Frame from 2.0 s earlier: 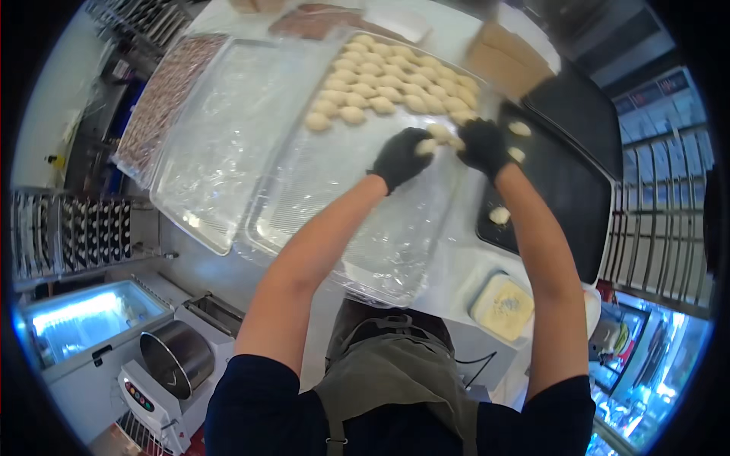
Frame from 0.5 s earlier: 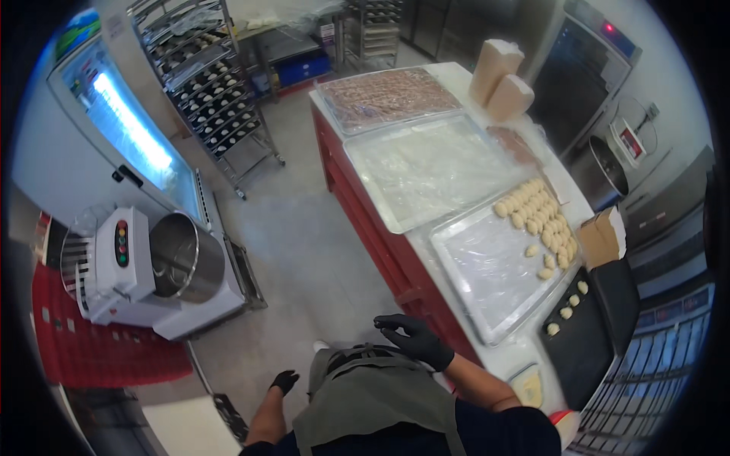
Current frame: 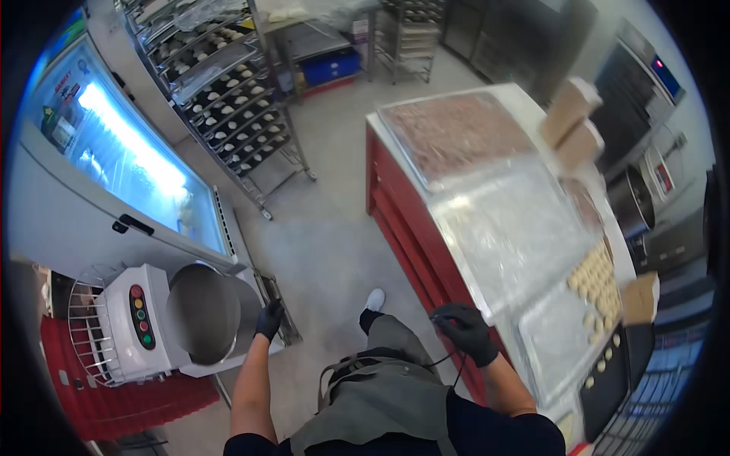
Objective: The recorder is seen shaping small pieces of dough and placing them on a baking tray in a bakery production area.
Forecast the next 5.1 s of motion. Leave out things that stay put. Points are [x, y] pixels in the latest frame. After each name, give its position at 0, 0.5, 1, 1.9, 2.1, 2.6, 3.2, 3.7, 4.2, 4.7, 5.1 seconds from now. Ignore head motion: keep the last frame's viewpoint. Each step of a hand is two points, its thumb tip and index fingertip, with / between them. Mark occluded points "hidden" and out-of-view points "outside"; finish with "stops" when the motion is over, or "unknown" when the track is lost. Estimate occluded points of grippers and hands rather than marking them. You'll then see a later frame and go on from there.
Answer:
yellow pump spray bottle: hidden [250, 11] [250, 11] [258, 10] outside outside [361, 17] [324, 60] [274, 163] [349, 356] outside
left hand: [281, 311]/[279, 302] [267, 287]/[265, 289] [302, 45]/[302, 45] [248, 11]/[251, 14] outside/[269, 0] [335, 16]/[342, 14] [365, 21]/[367, 21] [359, 72]/[363, 77] [333, 161]/[336, 169] [362, 365]/[379, 368] outside/[456, 452]
right hand: [437, 322]/[433, 312] [360, 86]/[362, 65] [382, 45]/[381, 45] [347, 18]/[346, 22] [336, 11]/[338, 15] [340, 12]/[347, 17] [354, 46]/[356, 54] [324, 86]/[320, 94] [274, 183]/[272, 192] [322, 342]/[315, 352] [416, 455]/outside

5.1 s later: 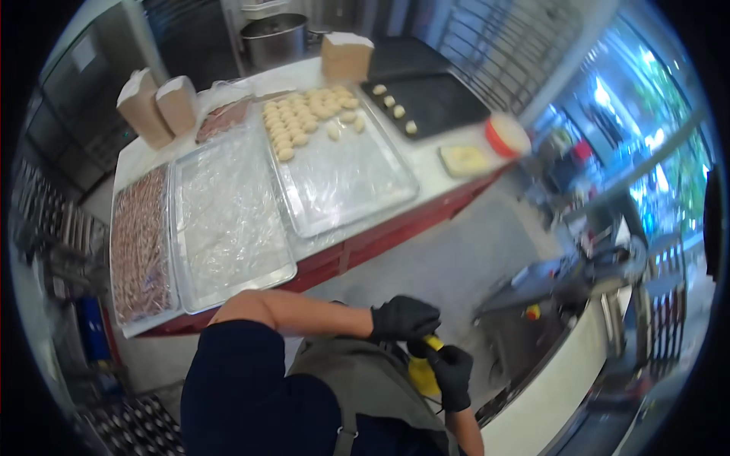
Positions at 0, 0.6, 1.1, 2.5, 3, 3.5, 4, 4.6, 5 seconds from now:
yellow pump spray bottle: [424, 365] [440, 164] [375, 96] [376, 99] [353, 122] [215, 232] [223, 235] stops
oval dough piece: [358, 124] [358, 124] [358, 124] [358, 124] [358, 124] [354, 125] [388, 116] [464, 163] [443, 174]
oval dough piece: [333, 131] [333, 131] [333, 131] [333, 131] [333, 131] [333, 131] [333, 131] [346, 159] [446, 175]
left hand: [433, 332]/[427, 327] [328, 203]/[314, 181] [250, 231]/[247, 219] [277, 216]/[280, 210] [354, 159]/[307, 133] [201, 222]/[177, 221] [310, 194]/[294, 181] [340, 151]/[330, 147] [432, 176]/[422, 170]
right hand: [429, 358]/[437, 359] [466, 124]/[453, 140] [355, 68]/[364, 74] [344, 78]/[350, 88] [363, 110]/[365, 119] [359, 124]/[346, 113] [391, 121]/[383, 108] [467, 164]/[464, 153] [448, 173]/[443, 165]

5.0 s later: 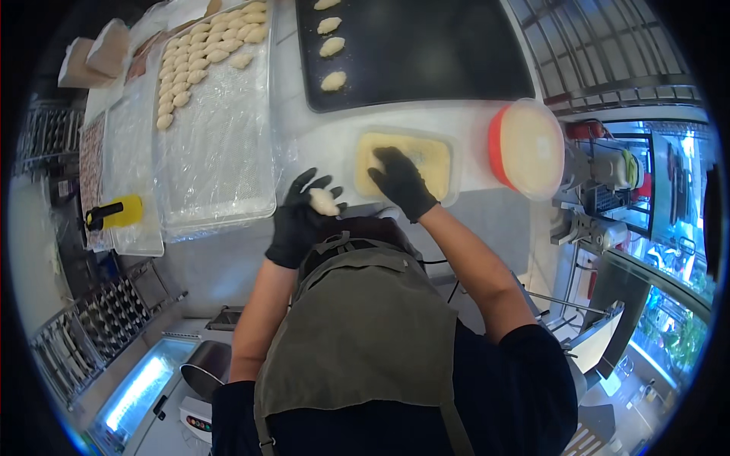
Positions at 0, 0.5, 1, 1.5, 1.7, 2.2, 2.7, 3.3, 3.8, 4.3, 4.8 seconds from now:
oval dough piece: [378, 163] [367, 167] [353, 168] [412, 161] [435, 156] [351, 162] [372, 158] [362, 164] hidden hidden hidden
oval dough piece: [324, 202] [334, 180] [331, 170] [361, 174] [384, 165] [340, 151] [343, 152] hidden hidden hidden hidden
left hand: [304, 194]/[310, 168] [332, 182]/[323, 158] [321, 163]/[325, 142] [370, 175]/[368, 145] [385, 173]/[387, 145] [327, 133]/[336, 116] [331, 136]/[338, 118] [408, 190]/[420, 166] [400, 183]/[408, 170] [381, 175]/[386, 162] [368, 174]/[376, 155]
right hand: [375, 171]/[378, 152] [371, 175]/[375, 155] [356, 178]/[358, 159] [423, 168]/[414, 147] [442, 168]/[439, 145] [359, 171]/[358, 150] [372, 168]/[372, 150] [448, 178]/[449, 161] [423, 189]/[421, 173] [410, 179]/[410, 174] [392, 180]/[391, 167]

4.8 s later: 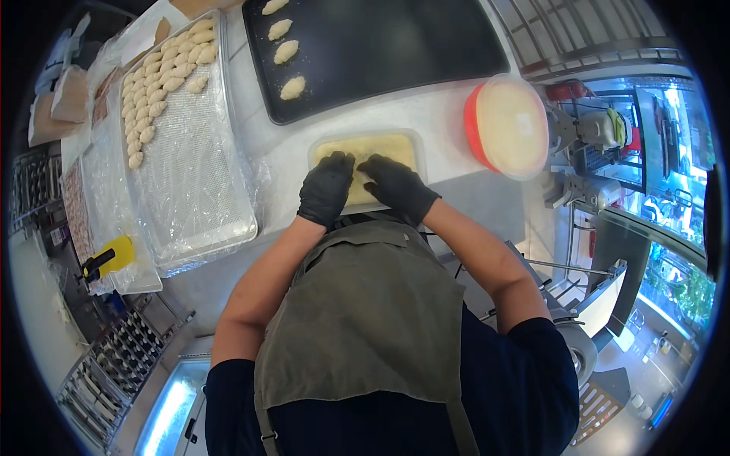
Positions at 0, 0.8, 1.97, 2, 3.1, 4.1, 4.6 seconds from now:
oval dough piece: hidden [363, 183] [363, 161] [364, 161] [377, 158] [338, 76] [336, 76]
left hand: [344, 178]/[349, 158] [338, 181]/[336, 154] [348, 159]/[353, 144] [350, 159]/[355, 143] [355, 152]/[373, 145] [333, 190]/[316, 163] [304, 195]/[284, 168]
right hand: [370, 180]/[367, 166] [372, 184]/[362, 173] [382, 174]/[378, 151] [379, 173]/[375, 150] [379, 189]/[390, 146] [342, 83]/[327, 67] [359, 89]/[346, 71]

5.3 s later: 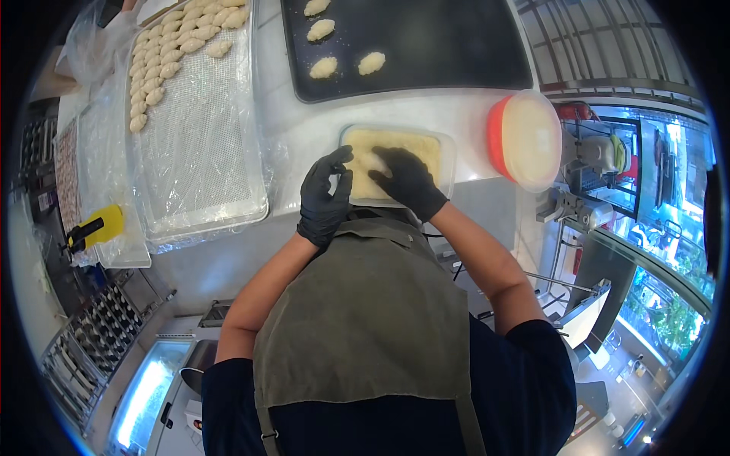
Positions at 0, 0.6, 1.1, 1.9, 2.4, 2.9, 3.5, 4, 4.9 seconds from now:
oval dough piece: [372, 163] [357, 169] [391, 159] [380, 155] [393, 163] [393, 167] [400, 166] [398, 164] [394, 160]
left hand: [344, 176]/[347, 150] [339, 178]/[334, 150] [391, 175]/[390, 134] [376, 170]/[380, 135] [388, 178]/[398, 141] [381, 183]/[399, 144] [392, 183]/[407, 141] [388, 182]/[397, 142] [388, 171]/[390, 133]
right hand: [375, 174]/[377, 151] [362, 179]/[359, 162] [404, 173]/[394, 151] [405, 164]/[399, 147] [402, 183]/[405, 150] [397, 191]/[409, 150] [411, 184]/[421, 144] [389, 202]/[384, 163] [402, 182]/[409, 137]

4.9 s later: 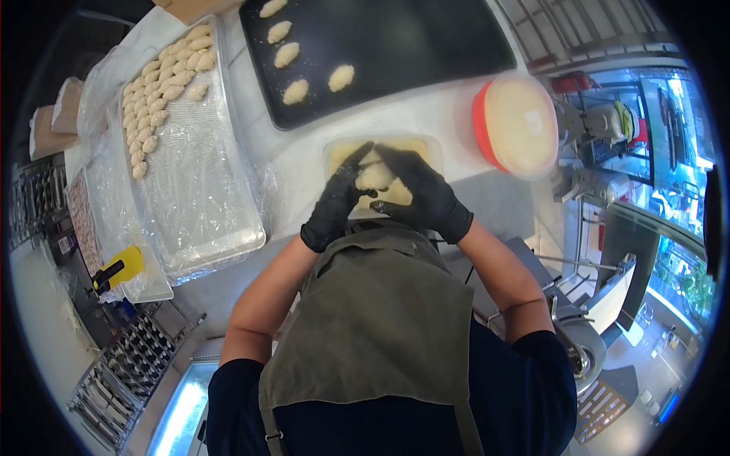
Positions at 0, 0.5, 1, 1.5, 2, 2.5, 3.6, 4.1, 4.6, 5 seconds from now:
oval dough piece: [341, 78] [341, 78] [341, 78] [341, 78] [350, 80] [326, 81] [347, 77] stops
oval dough piece: [374, 176] [364, 56] [325, 40] stops
oval dough piece: [140, 170] [140, 170] [140, 170] [140, 170] [140, 170] [140, 170] [153, 212] [147, 217] [267, 203] [321, 183]
oval dough piece: [149, 144] [149, 144] [149, 144] [149, 144] [149, 144] [149, 144] [150, 146] [156, 169] [391, 152] [348, 175]
left hand: [372, 186]/[370, 147] [376, 192]/[371, 162] [270, 99]/[259, 71] [292, 74]/[280, 49] [312, 103]/[299, 81] [150, 185]/[130, 180] [153, 215]/[157, 197] [154, 220]/[150, 204] [263, 213]/[263, 183] [323, 191]/[317, 172]
right hand: [385, 196]/[382, 151] [372, 70]/[353, 47] [354, 32]/[330, 19] [355, 53]/[337, 34] [361, 87]/[337, 73] [302, 99]/[272, 83] [159, 148]/[154, 138] [162, 174]/[161, 158] [386, 170]/[387, 141] [350, 188]/[347, 165]

